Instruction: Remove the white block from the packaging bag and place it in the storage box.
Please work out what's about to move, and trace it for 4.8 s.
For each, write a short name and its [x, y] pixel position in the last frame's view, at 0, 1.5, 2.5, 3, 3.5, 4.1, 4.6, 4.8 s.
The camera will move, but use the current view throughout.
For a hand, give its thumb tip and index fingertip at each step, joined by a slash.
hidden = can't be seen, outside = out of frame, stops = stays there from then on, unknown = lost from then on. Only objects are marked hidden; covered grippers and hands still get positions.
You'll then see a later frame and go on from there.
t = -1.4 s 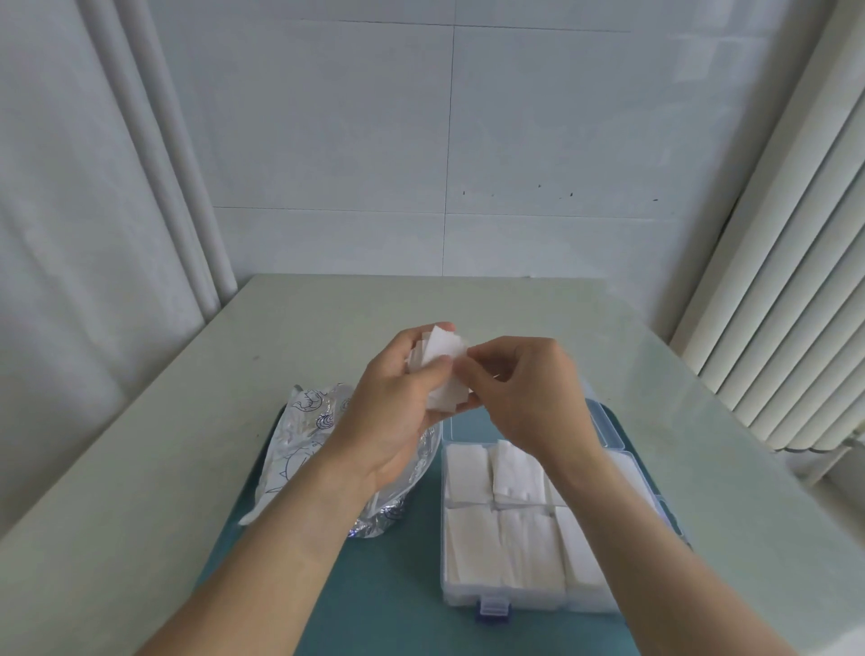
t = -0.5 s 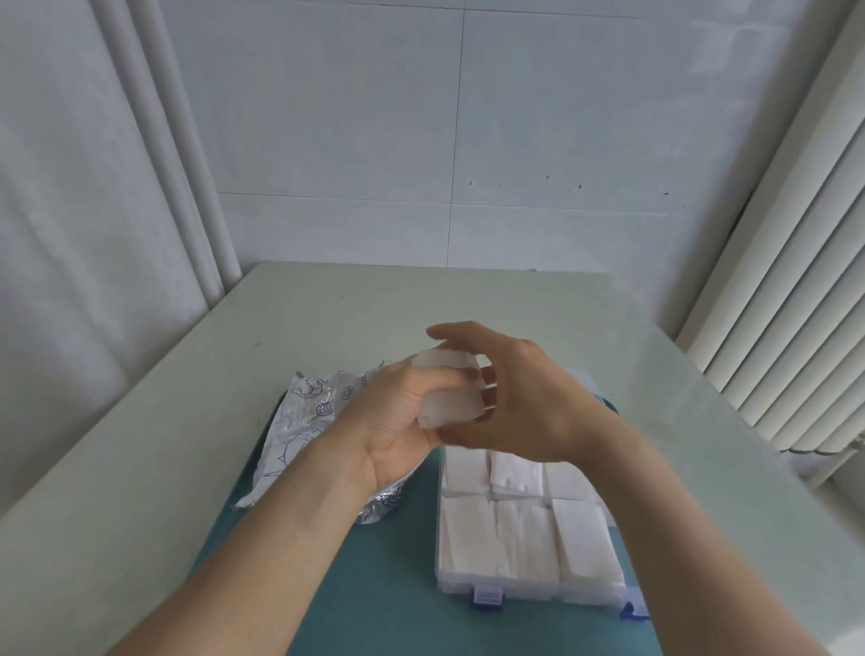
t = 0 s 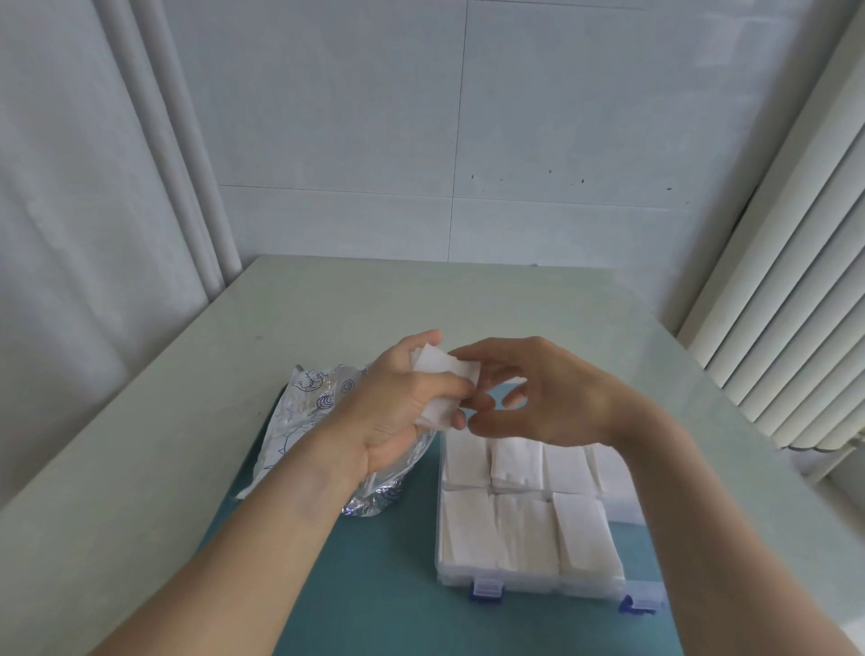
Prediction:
stack of white pads: [445, 385] [453, 387] [454, 376] [637, 490] [640, 536] [642, 529] stops
left hand: [476, 392]/[453, 334] [493, 378]/[507, 348] [487, 353]/[494, 352] [565, 459]/[592, 474] [545, 525]/[561, 543] [551, 528]/[550, 540] [562, 526]/[548, 535] [536, 428]/[549, 449]
right hand: [465, 424]/[447, 360] [446, 427]/[431, 313] [469, 382]/[450, 384] [644, 491]/[650, 489] [663, 538]/[676, 540] [651, 511]/[691, 520] [641, 550]/[632, 507] [631, 551]/[619, 508]

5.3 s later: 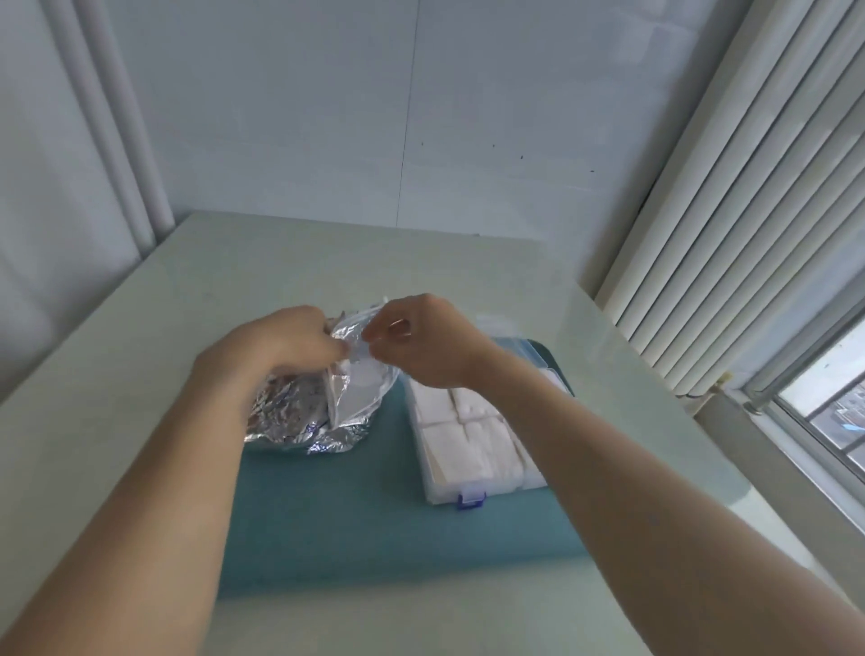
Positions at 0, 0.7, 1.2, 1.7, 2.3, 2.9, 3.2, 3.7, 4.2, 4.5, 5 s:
silver foil packaging bag: [324, 385] [300, 401] [290, 381] [313, 366] [319, 356] [324, 388] [325, 395] [327, 397] [334, 387] stops
stack of white pads: hidden hidden hidden hidden [355, 343] [365, 370] [371, 356] [381, 334] [448, 319] [463, 310] [445, 285]
left hand: [344, 348]/[322, 361] [296, 342]/[289, 357] [287, 325]/[281, 346] [305, 302]/[287, 334] [322, 297]/[298, 319] [334, 336]/[320, 358] [347, 333]/[323, 359] [375, 308]/[336, 291] [433, 270]/[418, 266] [470, 316]/[460, 309] [398, 274]/[412, 265]
right hand: [379, 344]/[368, 339] [322, 420]/[322, 392] [325, 376]/[310, 374] [350, 339]/[342, 341] [365, 330]/[358, 328] [374, 356]/[368, 343] [368, 369]/[367, 381] [400, 328]/[403, 326] [459, 313]/[466, 320] [473, 303]/[481, 309] [460, 272]/[473, 277]

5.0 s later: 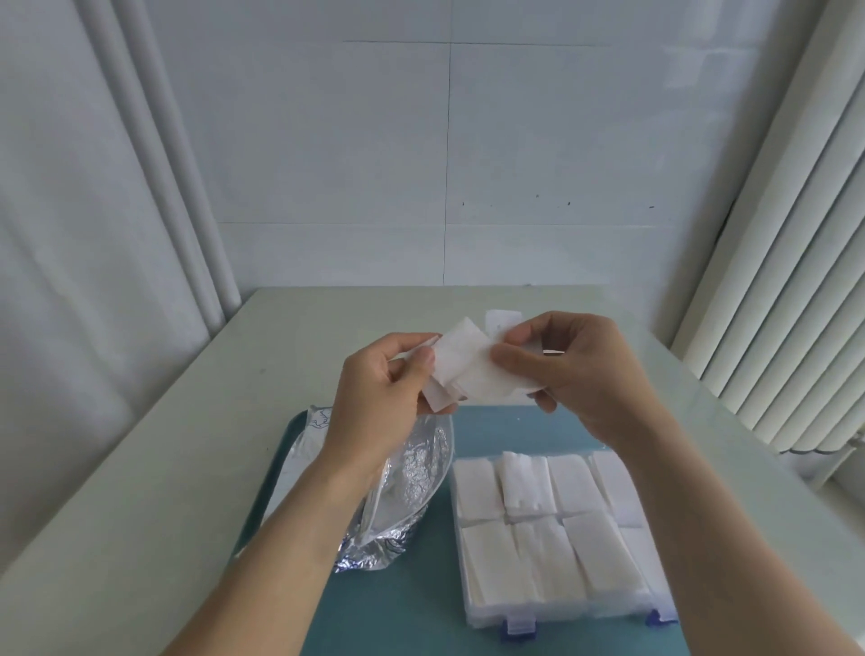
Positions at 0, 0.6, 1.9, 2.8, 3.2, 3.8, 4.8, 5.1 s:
stack of white pads: [480, 363] [481, 362] [450, 365] [465, 393] [461, 391] [464, 398] [502, 405] [470, 408]
left hand: [427, 354]/[443, 343] [442, 355]/[453, 354] [452, 362]/[442, 351] [457, 397]/[465, 382] [465, 385]/[468, 376] [463, 390]/[467, 383] [451, 388]/[475, 410] [470, 366]/[504, 402]
right hand: [495, 348]/[511, 352] [478, 346]/[499, 332] [467, 332]/[485, 370] [515, 375]/[518, 372] [517, 325]/[509, 328] [471, 402]/[481, 334] [513, 398]/[509, 399] [470, 402]/[497, 385]

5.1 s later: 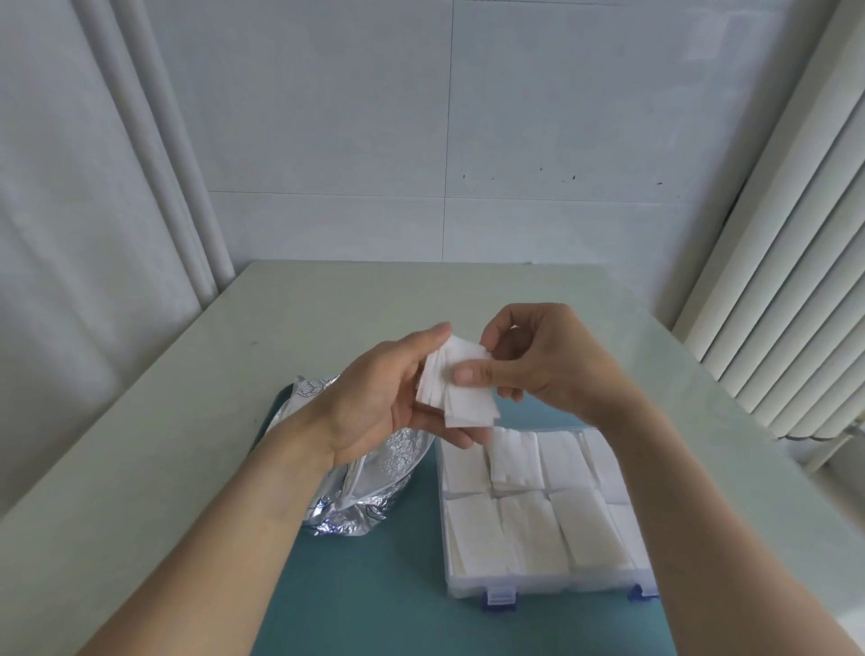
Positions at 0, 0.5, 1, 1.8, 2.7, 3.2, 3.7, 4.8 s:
silver foil packaging bag: [345, 460] [345, 460] [345, 460] [345, 460] [345, 460] [345, 460] [345, 460] [289, 458]
stack of white pads: [458, 381] [454, 376] [436, 387] [444, 395] [643, 512] [643, 532] [648, 538] [629, 523]
left hand: [459, 337]/[494, 377] [472, 351]/[491, 354] [478, 363]/[477, 359] [492, 394]/[492, 344] [580, 530]/[616, 536] [579, 537]/[618, 549] [462, 376]/[459, 389] [294, 402]/[294, 417]
right hand: [458, 375]/[488, 359] [428, 427]/[417, 335] [424, 444]/[413, 344] [442, 438]/[427, 366] [650, 490]/[638, 484] [660, 496]/[663, 501] [639, 528]/[630, 486] [333, 447]/[340, 446]

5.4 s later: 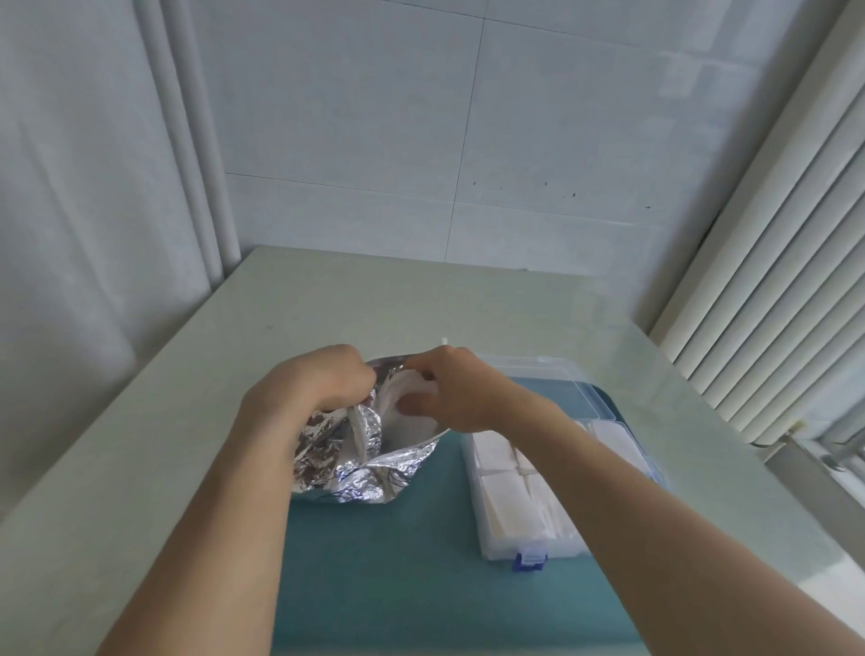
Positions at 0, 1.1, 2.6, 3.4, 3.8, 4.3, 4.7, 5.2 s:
silver foil packaging bag: [362, 436] [397, 419] stops
loose bunch of white pads: [408, 406] [483, 370] [493, 408] [493, 412] [499, 419] [507, 413] [496, 414] [489, 411]
left hand: [356, 378]/[353, 396] [458, 322]/[448, 325] [470, 399]/[473, 395] [490, 433]/[479, 405] [508, 456]/[494, 421] [484, 443]/[484, 410] [488, 431]/[486, 407] [477, 423]/[482, 398]
right hand: [402, 402]/[403, 390] [503, 374]/[507, 369] [506, 415]/[519, 397] [531, 415]/[533, 399] [532, 411]/[533, 407] [570, 406]/[562, 403] [523, 426]/[542, 397] [522, 423]/[523, 409]

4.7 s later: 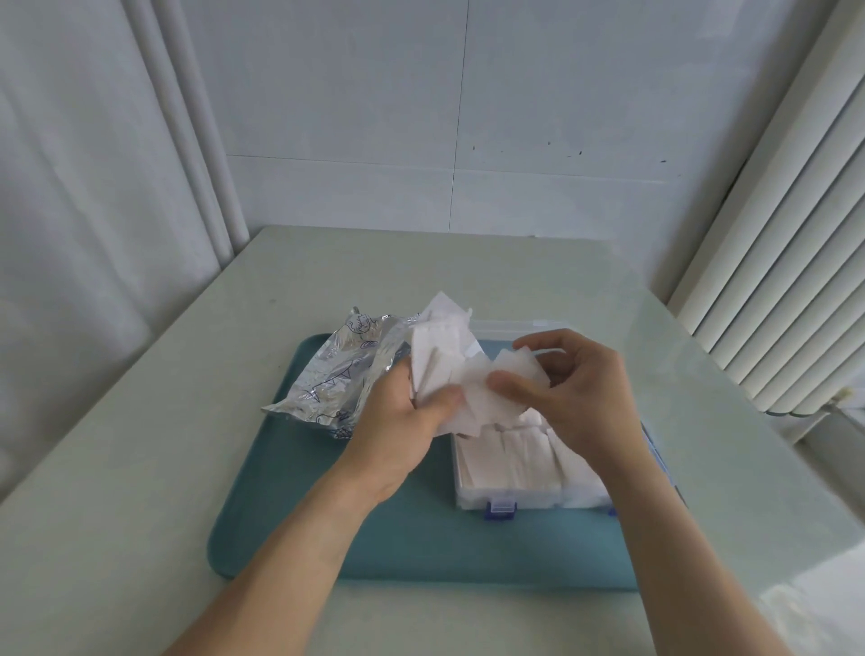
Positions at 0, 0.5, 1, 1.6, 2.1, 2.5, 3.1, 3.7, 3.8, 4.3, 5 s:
loose bunch of white pads: [468, 371] [460, 367] [460, 362] [465, 382] [487, 388] [482, 402] [483, 388] [491, 389] [494, 387] [503, 391] [476, 412]
left hand: [459, 386]/[460, 364] [449, 379]/[457, 355] [423, 356]/[444, 353] [436, 362]/[473, 367] [460, 373]/[480, 390] [458, 372]/[490, 389] [460, 370]/[485, 380] [444, 363]/[488, 378] [442, 360]/[484, 378] [466, 391]/[510, 385] [485, 389]/[516, 371]
right hand: [492, 380]/[514, 353] [487, 376]/[490, 363] [503, 358]/[507, 368] [466, 375]/[482, 370] [485, 382]/[495, 358] [470, 405]/[487, 372] [488, 393]/[505, 373] [493, 385]/[510, 374] [500, 382]/[520, 371] [508, 379]/[505, 361] [446, 456]/[456, 334]

